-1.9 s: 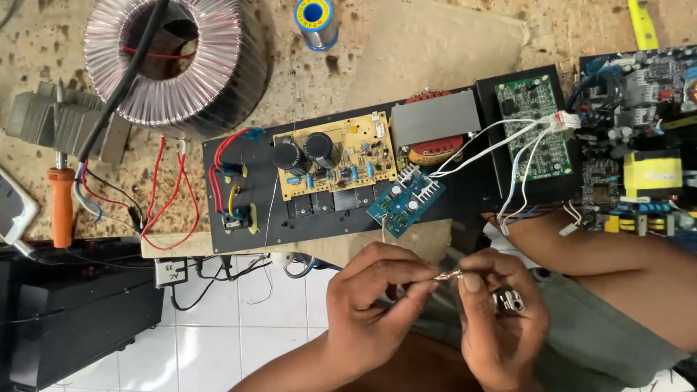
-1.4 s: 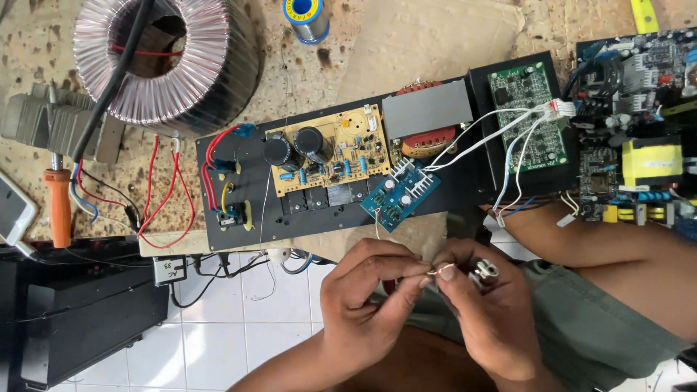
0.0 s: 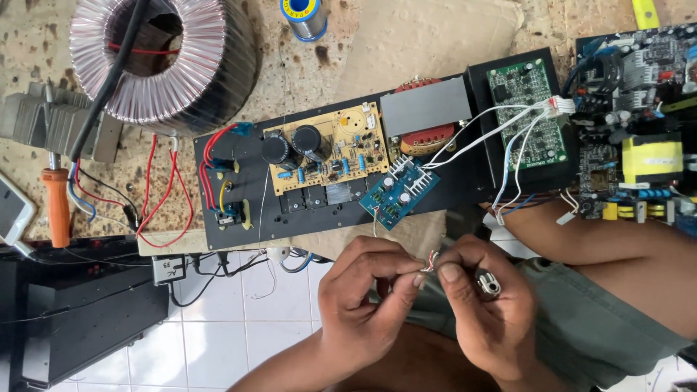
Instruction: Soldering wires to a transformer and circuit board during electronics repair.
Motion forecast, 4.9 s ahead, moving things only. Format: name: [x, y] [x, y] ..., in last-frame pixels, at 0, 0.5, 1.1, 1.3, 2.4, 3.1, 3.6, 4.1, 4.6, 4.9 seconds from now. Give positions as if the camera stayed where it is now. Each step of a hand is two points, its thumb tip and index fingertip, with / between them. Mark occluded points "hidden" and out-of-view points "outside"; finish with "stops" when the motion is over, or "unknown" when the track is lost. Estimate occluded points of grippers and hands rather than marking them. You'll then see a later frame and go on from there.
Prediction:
purple lighter with metal top: [485, 283] [495, 277] [485, 268] [469, 260] [488, 289] [470, 295] [478, 300] [488, 281] [478, 339] [485, 279]
thin white cable with stripped ends: [427, 268] [430, 269] [423, 266] [415, 264] [420, 263] [412, 270] [426, 281] [435, 282] [429, 276] [430, 276]
left hand: [418, 276]/[419, 265] [422, 277]/[420, 268] [418, 273]/[417, 266] [411, 266]/[411, 264] [412, 270]/[402, 262] [399, 263]/[413, 252] [424, 286]/[431, 271] [427, 279]/[438, 276] [424, 273]/[430, 269] [420, 274]/[428, 266]
right hand: [449, 267]/[440, 277] [448, 262]/[442, 269] [438, 255]/[434, 265] [429, 253]/[430, 272] [424, 272]/[422, 257] [424, 273]/[419, 285] [443, 282]/[437, 299] [449, 282]/[461, 309] [438, 297]/[451, 271] [442, 271]/[454, 309]

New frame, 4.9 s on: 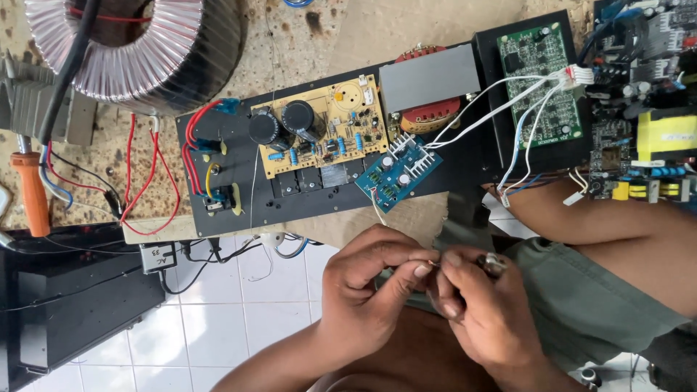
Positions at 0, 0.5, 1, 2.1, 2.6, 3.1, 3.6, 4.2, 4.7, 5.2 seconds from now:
purple lighter with metal top: [490, 265] [488, 307] [481, 312] [490, 311] [484, 319] [509, 303] [482, 251] [429, 274] [429, 274] [399, 293]
thin white cable with stripped ends: [433, 264] [433, 265] [436, 261] [443, 264] [442, 263] [431, 271] [428, 267] [384, 275] [381, 273] [350, 278]
left hand: [424, 262]/[432, 253] [424, 261]/[433, 256] [426, 260]/[437, 255] [432, 261]/[440, 258] [432, 261]/[439, 256] [430, 271]/[435, 271] [421, 266]/[422, 276] [402, 277]/[397, 284] [401, 274]/[400, 281] [364, 281]/[363, 290]
right hand: [445, 256]/[457, 296] [457, 265]/[452, 283] [454, 265]/[454, 278] [468, 263]/[460, 269] [463, 263]/[449, 268] [439, 267]/[445, 268] [495, 250]/[464, 258] [434, 256]/[419, 280] [436, 255]/[419, 278] [400, 275]/[399, 296]

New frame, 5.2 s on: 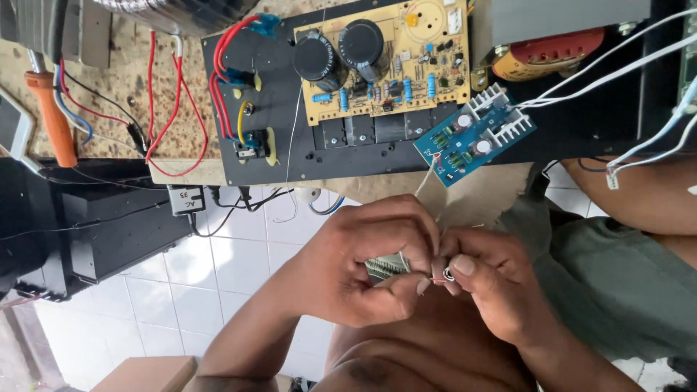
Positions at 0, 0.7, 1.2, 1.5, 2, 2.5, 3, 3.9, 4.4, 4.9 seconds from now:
purple lighter with metal top: [450, 274] [453, 277] [452, 275] [434, 277] [430, 274] [428, 275] [428, 276] [483, 312] [499, 325] outside
thin white cable with stripped ends: [405, 261] [407, 250] [417, 181] [403, 193] [403, 193] [405, 192] [405, 192] [412, 194] [432, 202] [468, 197]
left hand: [420, 267]/[421, 279] [426, 260]/[426, 265] [431, 263]/[433, 266] [400, 260]/[415, 260] [396, 245]/[410, 250] [394, 244]/[403, 250] [400, 252]/[406, 252] [416, 269]/[423, 259] [448, 269]/[436, 266] [465, 263]/[462, 269]
right hand: [457, 257]/[447, 276] [462, 248]/[444, 280] [466, 265]/[445, 281] [443, 263]/[431, 286] [439, 252]/[421, 277] [437, 253]/[419, 273] [438, 254]/[421, 272] [444, 296]/[453, 269] [471, 291]/[467, 274] [645, 283]/[636, 305]

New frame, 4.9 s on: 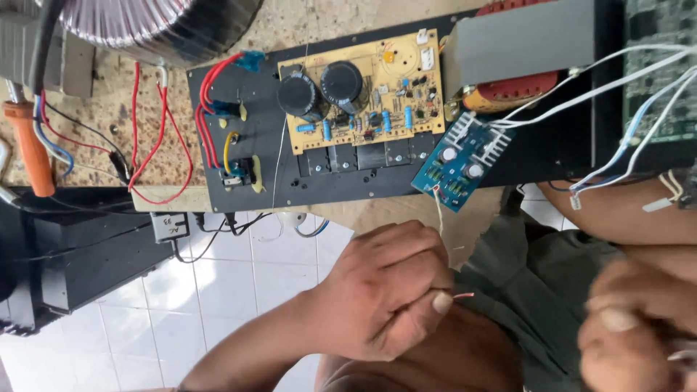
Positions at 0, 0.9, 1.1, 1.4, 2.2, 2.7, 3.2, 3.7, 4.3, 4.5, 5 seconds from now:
purple lighter with metal top: [684, 362] [494, 348] [530, 305] [501, 349] [544, 328] [549, 347] [516, 262] [590, 267] outside outside [594, 335]
small blue circuit board with heatsinks: [461, 163] [461, 163] [461, 163] [461, 163] [461, 163] [461, 163] [461, 163] [489, 211] [669, 106] [675, 78] [634, 103]
thin white cable with stripped ends: [441, 226] [431, 230] [427, 226] [429, 225] [433, 230] [436, 228] [447, 240] [522, 335] [556, 208] [565, 173] [537, 166]
left hand: [440, 290]/[439, 294] [425, 283]/[418, 304] [425, 287]/[420, 303] [433, 295]/[428, 304] [441, 292]/[438, 308] [443, 288]/[430, 306] [436, 328]/[438, 329] outside [561, 309]/[581, 291] [562, 256]/[584, 242] [569, 234]/[588, 227]
right hand: [606, 297]/[600, 318] [472, 288]/[457, 279] [470, 286]/[457, 298] [458, 292]/[456, 290] [485, 281]/[475, 288] [501, 287]/[489, 288] [484, 227]/[510, 166] [522, 245]/[551, 174] [667, 131]/outside [684, 110]/outside [543, 259]/[572, 252]

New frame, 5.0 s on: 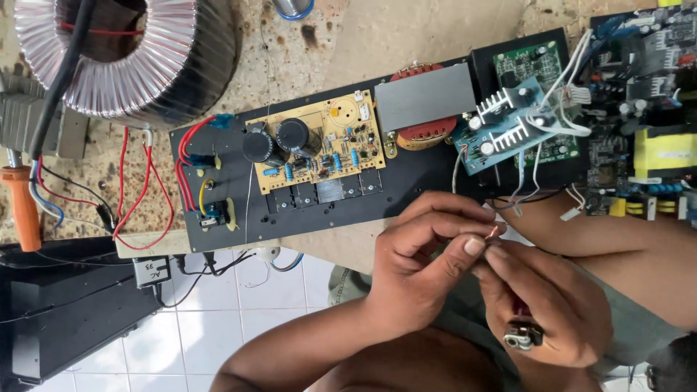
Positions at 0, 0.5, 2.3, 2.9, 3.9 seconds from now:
purple lighter with metal top: [522, 324] [510, 310] hidden hidden hidden
thin white cable with stripped ends: [455, 185] [439, 194] [433, 185] [437, 196] [432, 194]
left hand: [478, 237]/[492, 230] [449, 244]/[456, 226] [453, 226]/[453, 219] [477, 243]/[475, 239] [476, 265]/[476, 229]
right hand: [477, 264]/[495, 254] [461, 270]/[475, 251] outside [477, 307]/[486, 241] [479, 293]/[472, 240]

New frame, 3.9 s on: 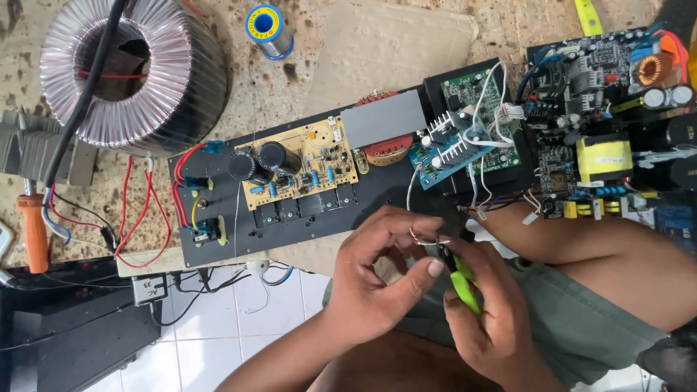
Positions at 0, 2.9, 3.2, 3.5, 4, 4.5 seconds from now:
orange-handled soldering iron: [30, 204] outside outside [401, 378] [510, 367] [473, 329]
thin strand of solder wire: [237, 213] [237, 213] [237, 213] [237, 213] [235, 231] [305, 283]
left hand: [438, 260]/[436, 228] outside outside outside [246, 279]/[246, 280] [332, 305]/[336, 304]

